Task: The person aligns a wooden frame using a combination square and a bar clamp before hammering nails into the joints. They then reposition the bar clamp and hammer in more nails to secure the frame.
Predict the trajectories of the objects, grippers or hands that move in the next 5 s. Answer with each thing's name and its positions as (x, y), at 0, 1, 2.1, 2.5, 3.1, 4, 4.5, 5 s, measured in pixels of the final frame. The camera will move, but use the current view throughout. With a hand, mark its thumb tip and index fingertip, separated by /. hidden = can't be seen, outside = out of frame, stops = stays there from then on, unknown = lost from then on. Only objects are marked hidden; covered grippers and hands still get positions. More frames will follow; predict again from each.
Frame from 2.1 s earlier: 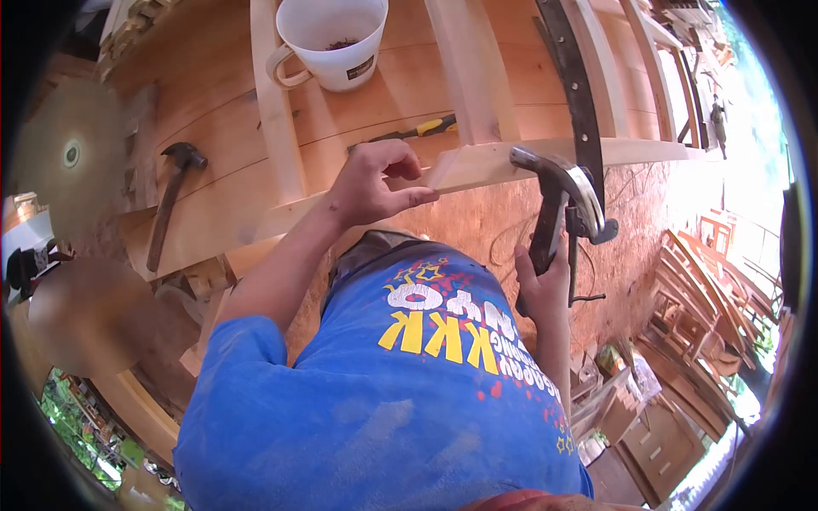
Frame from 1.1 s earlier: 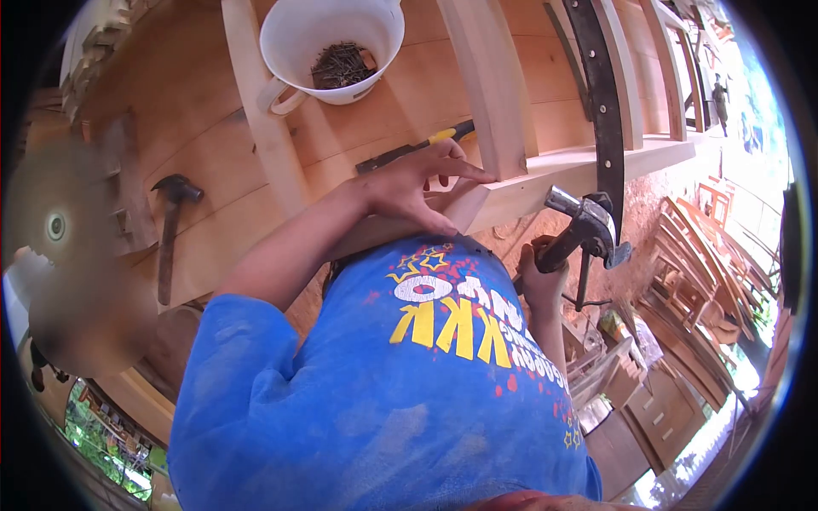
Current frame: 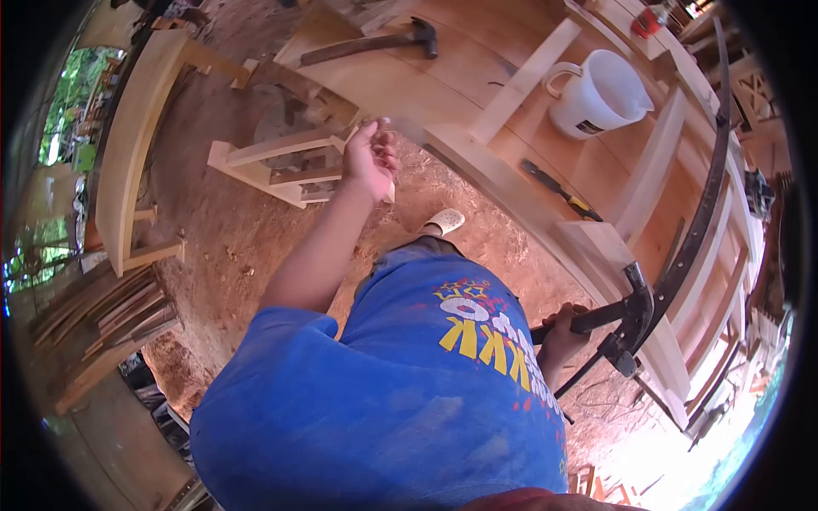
claw hammer with dark handle: (607, 314) (607, 312) (609, 312) (599, 309) (606, 313) (606, 315) (601, 329) (554, 459)
small metal nail: hidden hidden hidden hidden hidden (651, 97) (662, 152) (667, 352)
left hand: (373, 124)/(381, 120) (344, 154)/(327, 123) (638, 110)/(633, 102) (627, 117)/(634, 109) (622, 115)/(631, 115) (657, 108)/(659, 101) (659, 149)/(666, 153) (669, 352)/(670, 347)
right hand: (567, 303)/(572, 306) (570, 307)/(577, 309) (567, 309)/(573, 313) (561, 306)/(565, 310) (565, 307)/(571, 310) (566, 311)/(570, 315) (563, 333)/(562, 342) (520, 455)/(520, 459)

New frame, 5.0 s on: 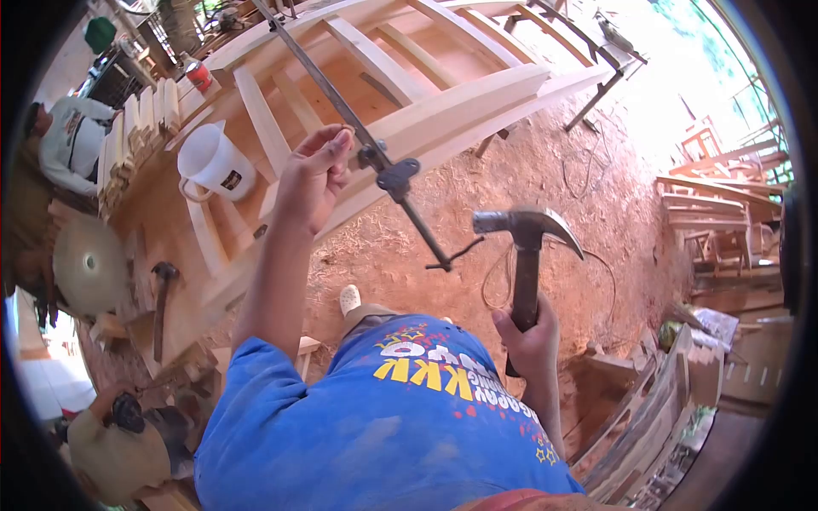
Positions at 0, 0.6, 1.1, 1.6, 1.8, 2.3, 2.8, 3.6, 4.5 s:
claw hammer with dark handle: (527, 264) (603, 221) (605, 146) (602, 85) (600, 74) (589, 42) (567, 51) (601, 18) (617, 12)
small metal nail: (343, 135) (478, 57) (512, 22) (520, 56) (519, 57) (522, 57) (522, 57) (528, 61) (528, 61)
left hand: (340, 133)/(346, 128) (479, 57)/(476, 57) (518, 29)/(515, 30) (522, 59)/(518, 58) (522, 61)/(517, 60) (524, 59)/(519, 58) (525, 60)/(519, 58) (500, 44)/(494, 41) (499, 44)/(494, 41)
right hand: (497, 314)/(512, 311) (585, 257)/(594, 260) (599, 173)/(606, 174) (611, 109)/(610, 104) (610, 100)/(608, 94) (603, 71)/(596, 57) (586, 67)/(574, 45) (598, 44)/(597, 17) (617, 25)/(610, 15)

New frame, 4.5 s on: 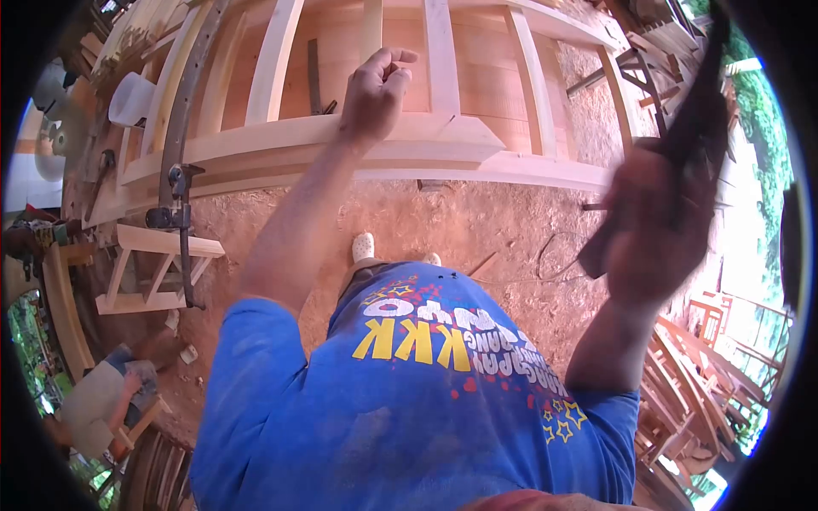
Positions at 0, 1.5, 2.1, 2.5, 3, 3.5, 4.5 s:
claw hammer with dark handle: (684, 134) (659, 143) (492, 146) (545, 118) (486, 155) (438, 138) (237, 101)
small metal nail: hidden (387, 67) (399, 78) (395, 72) (298, 109) (233, 126) (232, 127)
left hand: (406, 72)/(412, 63) (389, 68)/(393, 50) (415, 67)/(389, 54) (409, 64)/(398, 58) (309, 101)/(304, 88) (241, 120)/(237, 119) (245, 124)/(216, 108)
right hand: (651, 166)/(661, 126) (560, 176)/(614, 127) (497, 189)/(517, 135) (505, 187)/(547, 137) (481, 196)/(502, 146) (429, 188)/(462, 130) (267, 162)/(249, 89)

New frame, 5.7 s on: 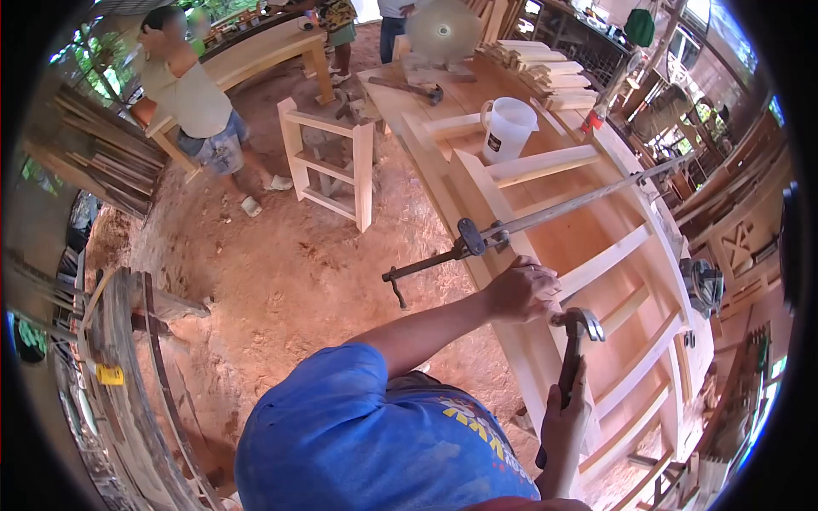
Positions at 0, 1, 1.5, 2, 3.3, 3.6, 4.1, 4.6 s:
claw hammer with dark handle: (571, 358) (577, 358) (576, 359) (578, 356) (633, 310) (633, 318) (609, 318) (578, 327)
small metal nail: (551, 313) (558, 297) (558, 297) (558, 297) (558, 297) (558, 297) (558, 297) hidden
left hand: (547, 306)/(558, 284) (541, 298)/(558, 266) (547, 224)/(544, 223) (530, 247)/(517, 218) (525, 246)/(516, 214) stops
right hand: (558, 391)/(585, 360) (567, 394)/(591, 363) (567, 392)/(590, 362) (566, 392)/(590, 358) (619, 346)/(635, 324) (596, 351)/(617, 322) (597, 355)/(618, 324) (571, 354)/(589, 343)

